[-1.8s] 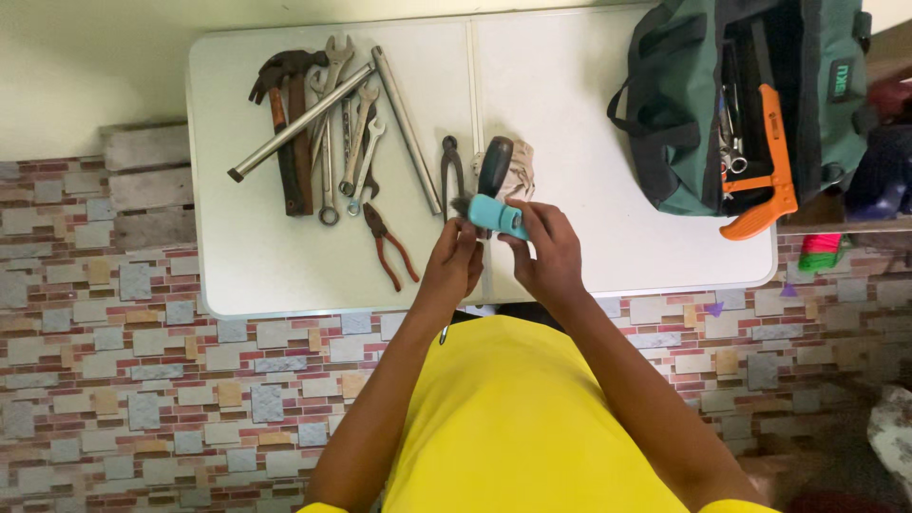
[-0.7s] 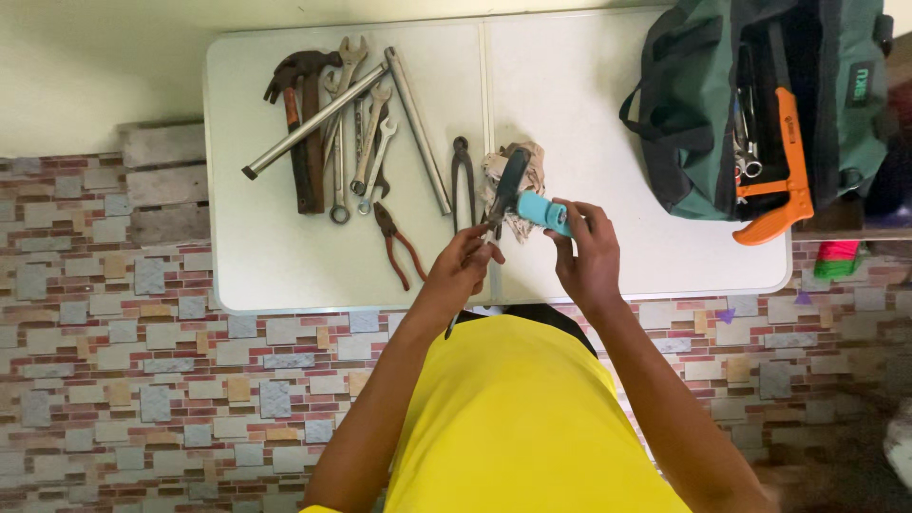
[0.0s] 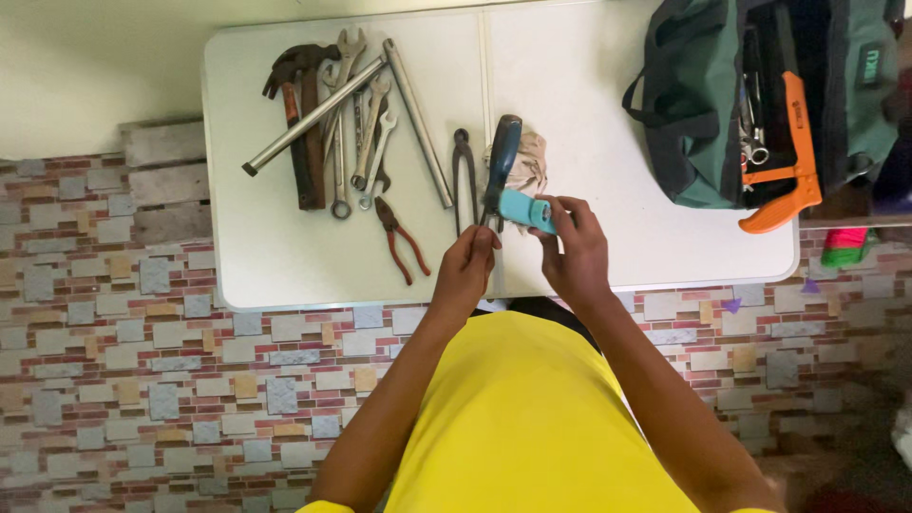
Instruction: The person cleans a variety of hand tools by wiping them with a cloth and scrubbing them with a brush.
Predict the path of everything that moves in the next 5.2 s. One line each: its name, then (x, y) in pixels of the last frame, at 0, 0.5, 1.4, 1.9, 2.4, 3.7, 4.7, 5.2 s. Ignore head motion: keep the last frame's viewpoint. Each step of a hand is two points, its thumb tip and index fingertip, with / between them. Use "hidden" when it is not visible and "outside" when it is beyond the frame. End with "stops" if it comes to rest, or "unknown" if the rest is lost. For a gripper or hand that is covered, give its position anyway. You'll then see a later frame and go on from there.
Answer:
screwdriver with dark blue-black handle: (489, 207) (494, 182) (494, 184) (499, 206) (498, 216) (486, 212) (472, 207) (483, 210)
turquoise scrub brush: (530, 212) (514, 210) (508, 212) (524, 179) (522, 201) (514, 200) (530, 187) (538, 165)
left hand: (486, 231)/(498, 251) (481, 229)/(493, 242) (483, 227)/(493, 241) (490, 233)/(496, 254) (495, 231)/(500, 251) (482, 232)/(488, 249) (467, 224)/(480, 243) (475, 229)/(482, 253)
right hand: (536, 228)/(541, 198) (523, 228)/(526, 195) (521, 231)/(526, 197) (529, 203)/(545, 172) (528, 224)/(537, 193) (521, 217)/(525, 191) (534, 207)/(546, 177) (538, 193)/(554, 159)

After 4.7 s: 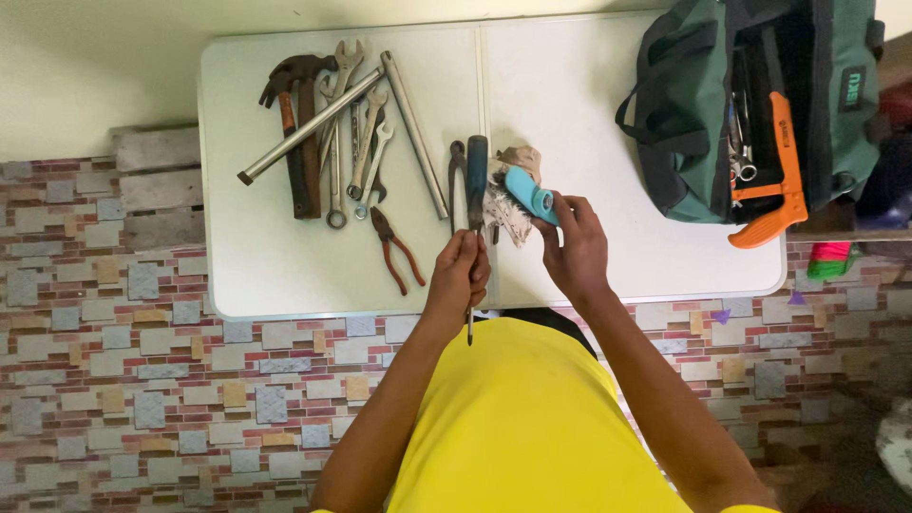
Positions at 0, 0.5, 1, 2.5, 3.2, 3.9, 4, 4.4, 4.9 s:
screwdriver with dark blue-black handle: (476, 217) (486, 220) (490, 231) (494, 185) (493, 216) stops
turquoise scrub brush: (533, 198) (542, 177) (512, 212) (497, 211) (564, 193) (528, 208) (531, 211) (535, 215) (547, 206)
left hand: (471, 233)/(483, 252) (478, 238)/(484, 261) (488, 244)/(492, 265) (484, 233)/(496, 242) (484, 236)/(494, 261) (483, 239)/(496, 254) (486, 242)/(501, 255) (481, 240)/(500, 258) (478, 236)/(497, 256)
right hand: (537, 217)/(549, 189) (541, 204)/(558, 171) (518, 233)/(525, 202) (511, 228)/(514, 197) (561, 209)/(573, 180) (531, 224)/(538, 195) (534, 230)/(540, 199) (540, 229)/(545, 200) (544, 225)/(554, 201)

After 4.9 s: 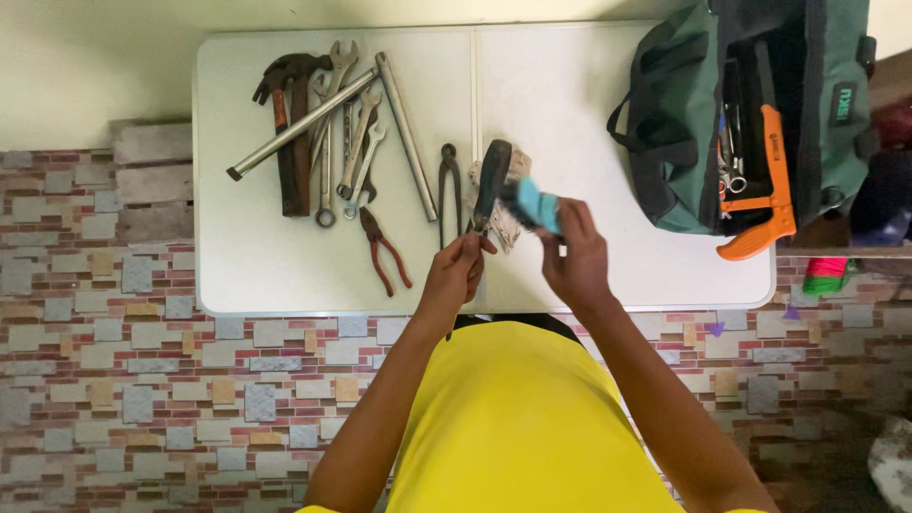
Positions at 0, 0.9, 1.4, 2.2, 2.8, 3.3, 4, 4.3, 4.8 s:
screwdriver with dark blue-black handle: (480, 218) (487, 209) (476, 220) (495, 197) (482, 225) (478, 224) (496, 212) (491, 226) (482, 235)
turquoise scrub brush: (540, 208) (495, 233) (523, 205) (503, 224) (535, 197) (557, 196) (504, 233) (543, 204) (508, 223)
left hand: (472, 236)/(491, 256) (478, 241)/(488, 259) (479, 239)/(493, 248) (483, 236)/(484, 242) (482, 242)/(480, 241) (472, 235)/(486, 246) (492, 240)/(497, 253) (487, 238)/(496, 251) (486, 243)/(490, 247)
right hand: (538, 227)/(548, 203) (508, 243)/(510, 213) (525, 220)/(533, 197) (506, 243)/(512, 213) (540, 213)/(547, 181) (556, 217)/(571, 194) (516, 247)/(520, 215) (539, 224)/(555, 196) (515, 242)/(524, 212)

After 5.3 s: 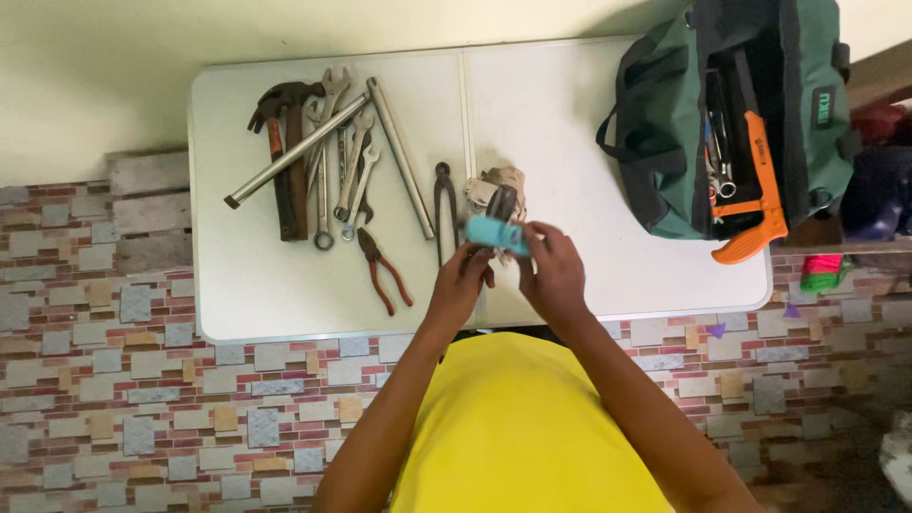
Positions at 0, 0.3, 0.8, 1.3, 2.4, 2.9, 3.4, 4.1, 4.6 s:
screwdriver with dark blue-black handle: (496, 214) (486, 241) (486, 236) (485, 233) (481, 229) (483, 229) (499, 199) (481, 226) (491, 234)
turquoise scrub brush: (502, 237) (509, 226) (536, 208) (551, 202) (532, 207) (529, 219) (508, 229) (550, 183) (544, 191)
left hand: (486, 251)/(496, 256) (483, 250)/(495, 254) (485, 253)/(493, 248) (487, 253)/(497, 250) (475, 243)/(493, 245) (475, 240)/(486, 248) (482, 245)/(494, 249) (477, 241)/(483, 240) (491, 252)/(485, 245)
right hand: (517, 251)/(524, 225) (520, 245)/(529, 217) (529, 230)/(542, 206) (550, 225)/(565, 200) (529, 228)/(542, 205) (527, 240)/(540, 213) (512, 249)/(517, 221) (551, 206)/(565, 180) (544, 216)/(555, 188)

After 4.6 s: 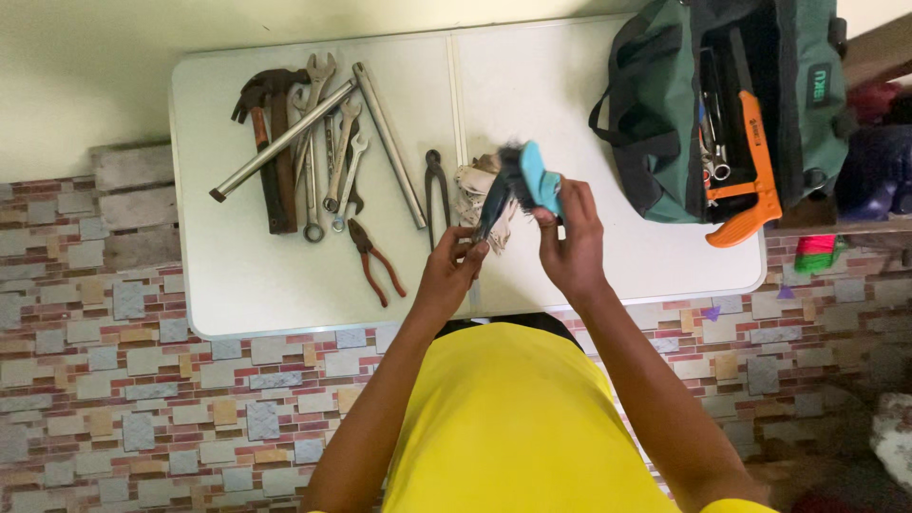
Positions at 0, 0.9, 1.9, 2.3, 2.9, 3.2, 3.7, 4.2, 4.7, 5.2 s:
screwdriver with dark blue-black handle: (486, 225) (481, 227) (477, 200) (476, 201) (469, 213) (476, 199) (478, 220) (477, 232) stops
turquoise scrub brush: (540, 181) (502, 195) (493, 224) (479, 223) (530, 201) (499, 221) (517, 198) (534, 201) (535, 210) (541, 203)
left hand: (486, 244)/(480, 236) (484, 244)/(481, 235) (469, 235)/(476, 248) (473, 237)/(483, 248) (462, 236)/(486, 237) (468, 233)/(477, 246) (475, 237)/(477, 227) (480, 242)/(475, 230) (476, 241)/(476, 236) (473, 235)/(474, 248)
right hand: (540, 207)/(551, 179) (516, 220)/(522, 191) (505, 239)/(506, 210) (497, 240)/(497, 209) (541, 216)/(544, 189) (515, 230)/(513, 201) (532, 214)/(535, 185) (549, 216)/(548, 188) (554, 225)/(552, 198) (544, 223)/(555, 195)

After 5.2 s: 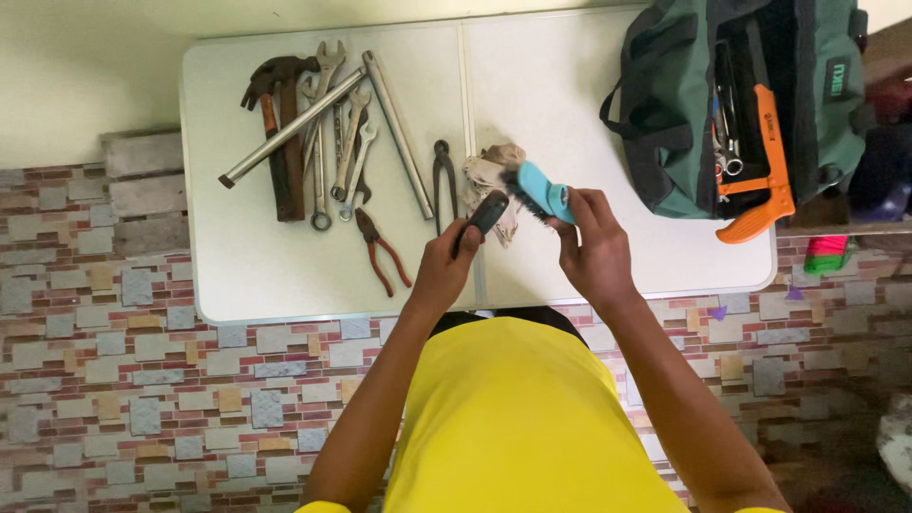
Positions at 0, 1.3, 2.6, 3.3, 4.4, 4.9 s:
screwdriver with dark blue-black handle: (480, 222) (475, 213) (473, 213) (469, 216) (450, 209) (450, 196)
turquoise scrub brush: (547, 194) (557, 192) (542, 185) (519, 190) (548, 196) (561, 208)
left hand: (478, 227)/(479, 240) (468, 216)/(473, 238) (476, 220)/(476, 241) (455, 212)/(466, 240) (460, 217)/(462, 208) (452, 207)/(457, 191)
right hand: (551, 215)/(562, 186) (563, 211)/(573, 184) (542, 207)/(554, 179) (524, 208)/(529, 182) (550, 202)/(560, 199) (488, 192)/(524, 161)

